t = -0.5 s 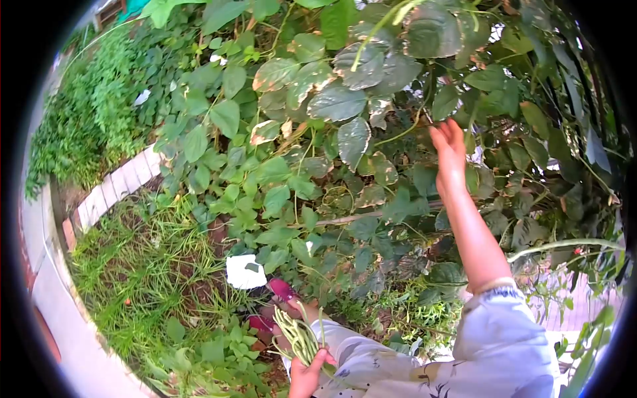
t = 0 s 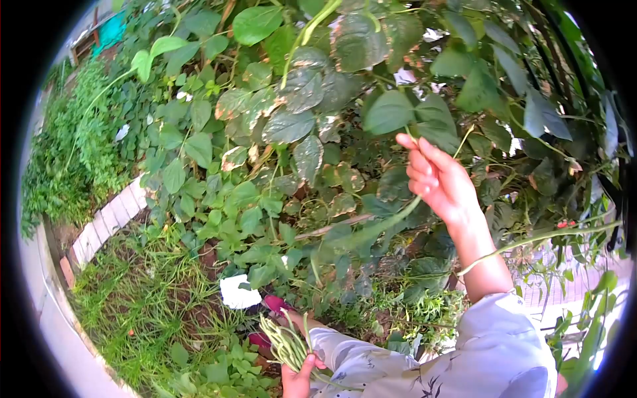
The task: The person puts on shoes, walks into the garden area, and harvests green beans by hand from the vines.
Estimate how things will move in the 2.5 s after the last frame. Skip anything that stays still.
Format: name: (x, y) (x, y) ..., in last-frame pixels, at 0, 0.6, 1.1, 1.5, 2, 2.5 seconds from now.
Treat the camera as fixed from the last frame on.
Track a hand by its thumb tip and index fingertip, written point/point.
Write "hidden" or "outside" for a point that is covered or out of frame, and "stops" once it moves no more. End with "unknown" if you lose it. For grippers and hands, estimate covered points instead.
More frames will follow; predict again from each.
bunch of green beans: (286, 345) (300, 348) (288, 360) (280, 367) (272, 374) (267, 353)
right hand: (425, 143)/(402, 142) (457, 194)/(454, 182) unknown

